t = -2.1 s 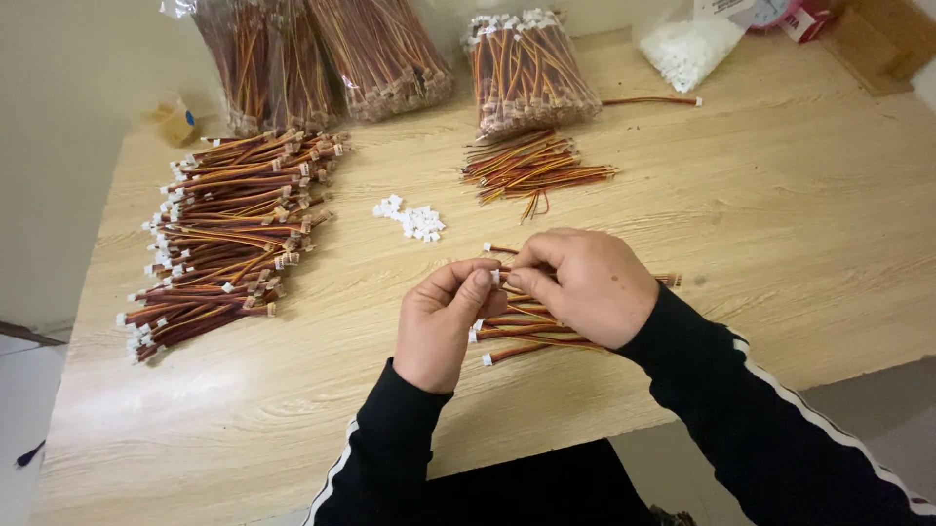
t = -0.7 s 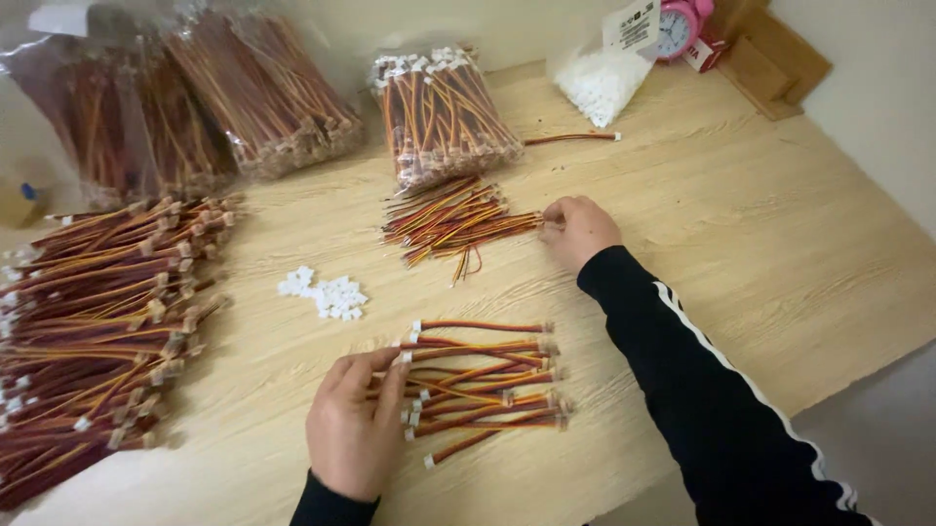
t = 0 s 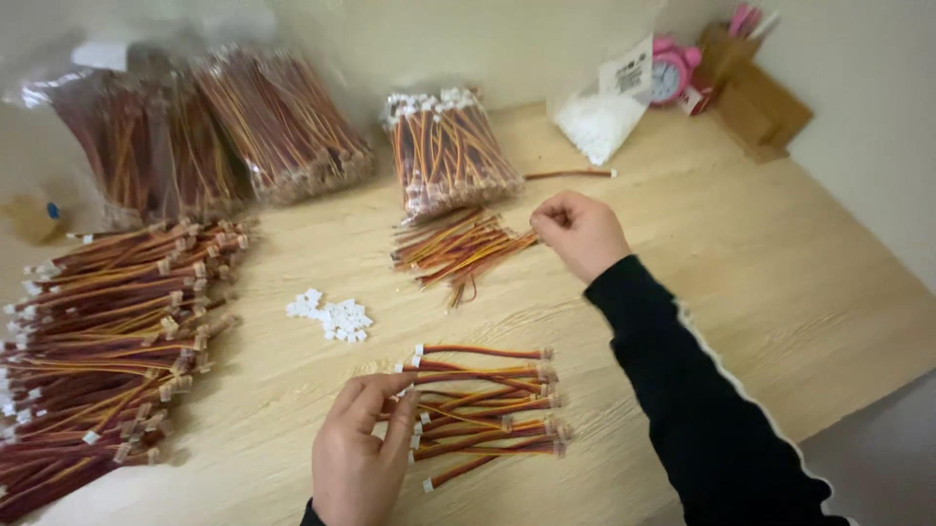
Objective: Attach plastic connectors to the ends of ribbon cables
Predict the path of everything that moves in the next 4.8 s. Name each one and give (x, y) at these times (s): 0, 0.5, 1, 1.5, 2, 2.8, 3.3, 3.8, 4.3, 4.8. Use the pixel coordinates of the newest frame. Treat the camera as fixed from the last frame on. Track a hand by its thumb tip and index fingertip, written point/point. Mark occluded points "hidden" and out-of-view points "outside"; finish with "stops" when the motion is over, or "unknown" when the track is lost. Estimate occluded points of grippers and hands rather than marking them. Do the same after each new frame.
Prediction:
red-orange ribbon cable: (490, 257) (479, 280) (477, 382) (513, 426) (513, 405) (458, 437) (452, 433) (421, 411) (430, 331) (445, 346)
left hand: (410, 395)/(414, 380) (473, 378)/(424, 336) (474, 406)/(469, 390) (478, 438)/(487, 433) (426, 444)/(430, 457) (441, 447)/(447, 447) (440, 443)/(442, 438) (411, 416)/(416, 414) (359, 343)/(353, 327) (359, 339)/(346, 339)
right hand: (537, 221)/(539, 224) (539, 240)/(535, 221) (493, 385)/(476, 361) (538, 409)/(540, 420) (595, 364)/(600, 383) (461, 429)/(471, 430) (456, 425)/(451, 427) (426, 406)/(433, 410) (437, 331)/(437, 337) (443, 348)/(445, 356)

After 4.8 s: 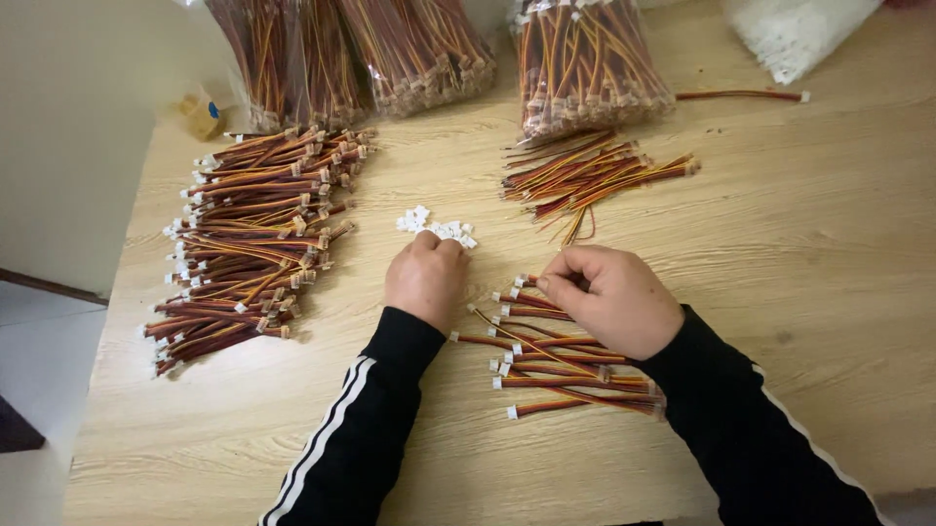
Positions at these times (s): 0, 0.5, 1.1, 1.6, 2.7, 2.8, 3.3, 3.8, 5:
red-orange ribbon cable: (550, 282) (538, 331) (563, 398) (557, 387) (560, 388) (559, 387) (549, 388) (553, 388) (553, 375)
small white plastic connector: hidden (497, 323) (524, 375) (532, 375) (540, 376) (541, 376) (522, 370) (527, 376) (529, 368)
left hand: (462, 262)/(450, 260) (483, 315)/(507, 302) (509, 367)/(524, 358) (518, 365)/(531, 352) (532, 377)/(546, 382) (532, 378)/(547, 381) (507, 365)/(520, 351) (511, 368)/(525, 354) (516, 370)/(525, 349)
right hand: (547, 285)/(548, 293) (552, 336)/(549, 345) (573, 403)/(569, 417) (564, 395)/(560, 408) (574, 400)/(573, 412) (576, 397)/(571, 406) (565, 409)/(573, 423) (561, 396)/(565, 409) (557, 375)/(575, 390)

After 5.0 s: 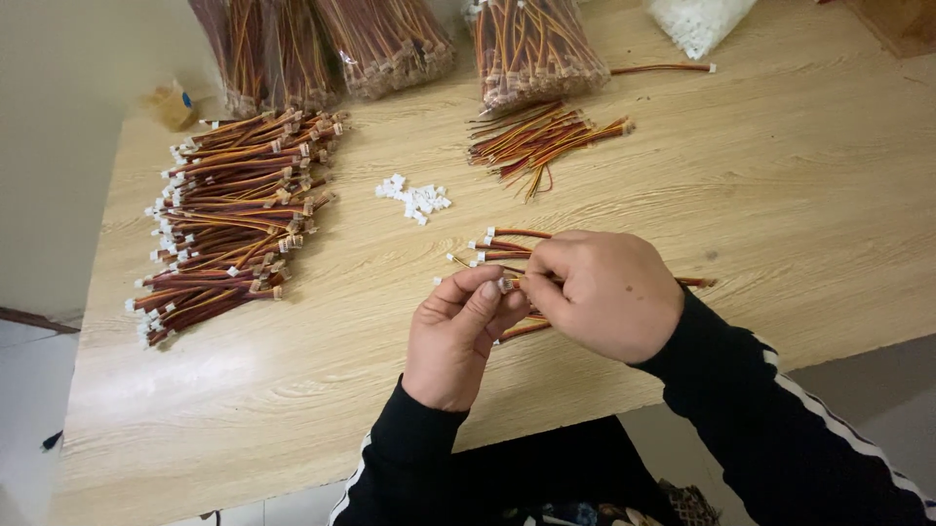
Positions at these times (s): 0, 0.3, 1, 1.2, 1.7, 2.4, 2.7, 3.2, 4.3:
red-orange ribbon cable: (524, 283) (521, 281) (530, 273) (530, 273) (528, 272) (528, 274) (524, 278) (509, 278) (521, 236)
small white plastic connector: (503, 285) (502, 282) (511, 272) (511, 275) (508, 275) (509, 277) (507, 281) (490, 282) (503, 237)
left hand: (493, 287)/(499, 271) (492, 285)/(497, 269) (501, 276)/(505, 259) (504, 279)/(506, 262) (501, 277)/(503, 262) (500, 280)/(504, 266) (499, 282)/(503, 268) (483, 286)/(485, 269) (497, 239)/(501, 227)
right hand: (527, 275)/(542, 289) (522, 274)/(545, 286) (534, 274)/(542, 280) (542, 273)/(547, 283) (536, 272)/(547, 277) (534, 273)/(547, 283) (529, 281)/(537, 282) (511, 290)/(513, 288) (518, 238)/(524, 246)

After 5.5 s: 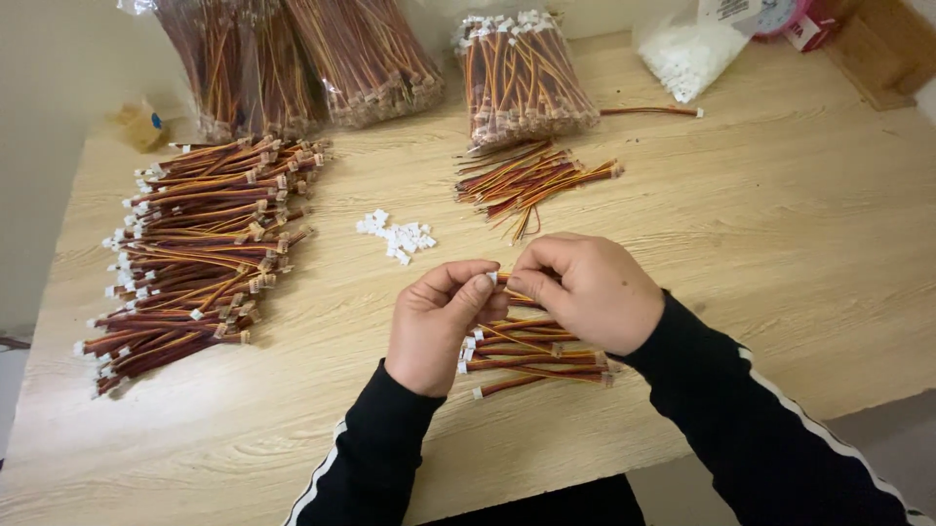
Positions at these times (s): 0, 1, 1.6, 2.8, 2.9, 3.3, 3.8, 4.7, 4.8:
red-orange ribbon cable: (512, 278) (529, 290) (529, 289) hidden hidden hidden hidden hidden hidden
small white plastic connector: (493, 276) (460, 290) (456, 285) hidden hidden hidden hidden hidden hidden
red-orange ribbon cable: (573, 181) (560, 188) (572, 167) (519, 282) (522, 286) (524, 268) (492, 289) (482, 302) (479, 300)
left hand: (484, 279)/(493, 268) (458, 298)/(455, 282) (458, 313)/(461, 294) (504, 285)/(515, 286) (497, 288)/(507, 294) (464, 294)/(477, 297) (470, 295)/(478, 293) (460, 303)/(463, 303) (465, 304)/(470, 304)
right hand: (512, 275)/(521, 285) (610, 185)/(610, 165) (618, 157)/(630, 164) (530, 255)/(532, 263) (539, 256)/(537, 263) (580, 225)/(578, 230) (497, 279)/(508, 276) (486, 294)/(495, 295) (477, 293)/(484, 300)

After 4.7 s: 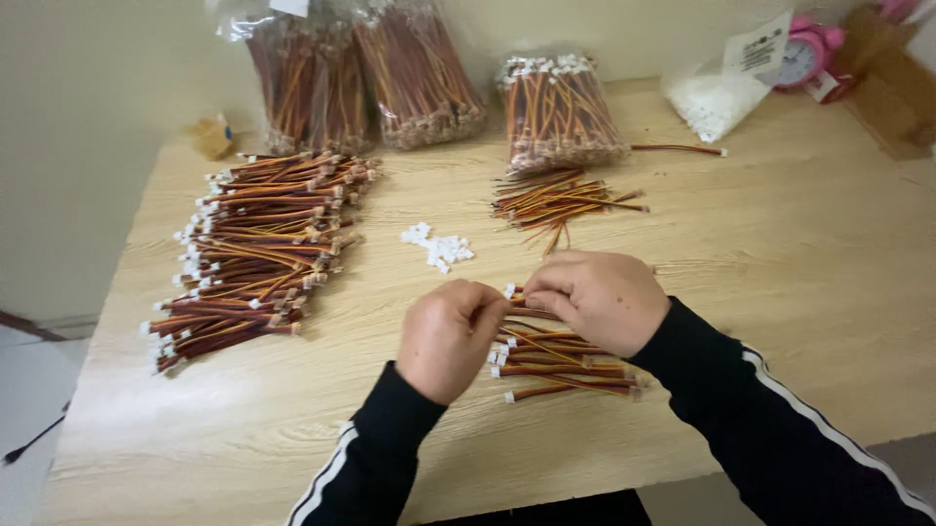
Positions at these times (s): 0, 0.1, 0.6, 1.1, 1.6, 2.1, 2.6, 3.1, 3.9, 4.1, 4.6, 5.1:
red-orange ribbon cable: (524, 302) (522, 300) (513, 309) (536, 272) (556, 261) (562, 272) (546, 312) (527, 331) (527, 328) (529, 332) (533, 333) (541, 329)
small white plastic connector: hidden hidden hidden hidden hidden hidden (521, 309) (504, 327) (505, 329) (509, 333) (515, 330) (522, 327)
left hand: (501, 305)/(503, 305) (506, 305)/(510, 306) (495, 314)/(501, 319) (447, 237)/(450, 231) (466, 242)/(457, 241) (497, 243)/(483, 242) (511, 308)/(515, 296) (493, 329)/(500, 312) (491, 331)/(503, 315) (495, 333)/(504, 318) (503, 334)/(508, 319) (512, 330)/(519, 318)
right hand: (527, 296)/(534, 299) (518, 295)/(523, 303) (517, 305)/(518, 312) (542, 269)/(541, 272) (560, 256)/(558, 266) (562, 266)/(560, 277) (554, 317)/(557, 327) (539, 341)/(539, 349) (535, 335)/(543, 341) (539, 336)/(549, 339) (537, 332)/(552, 339) (552, 329)/(563, 333)

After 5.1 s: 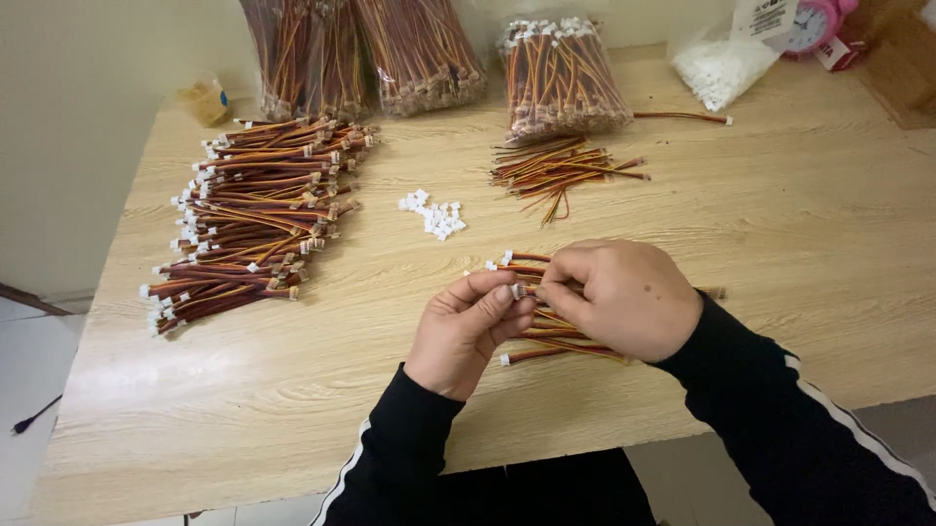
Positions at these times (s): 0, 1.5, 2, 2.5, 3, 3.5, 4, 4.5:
red-orange ribbon cable: (537, 291) (544, 290) (541, 288) (534, 285) (531, 284) (538, 268) (569, 259) (571, 254)
small white plastic connector: (518, 291) (528, 290) (525, 286) (518, 281) (515, 283) (524, 274) (511, 252) (513, 247)
left hand: (508, 293)/(515, 282) (519, 293)/(521, 279) (517, 288)/(521, 277) (518, 288)/(519, 269) (512, 284)/(517, 270) (514, 278)/(521, 266) (510, 266)/(509, 257) (514, 274)/(516, 257)
right hand: (547, 290)/(559, 294) (549, 293)/(565, 294) (549, 292)/(560, 294) (544, 292)/(548, 296) (540, 284)/(542, 291) (539, 271)/(548, 279) (628, 189)/(635, 169) (629, 200)/(635, 197)

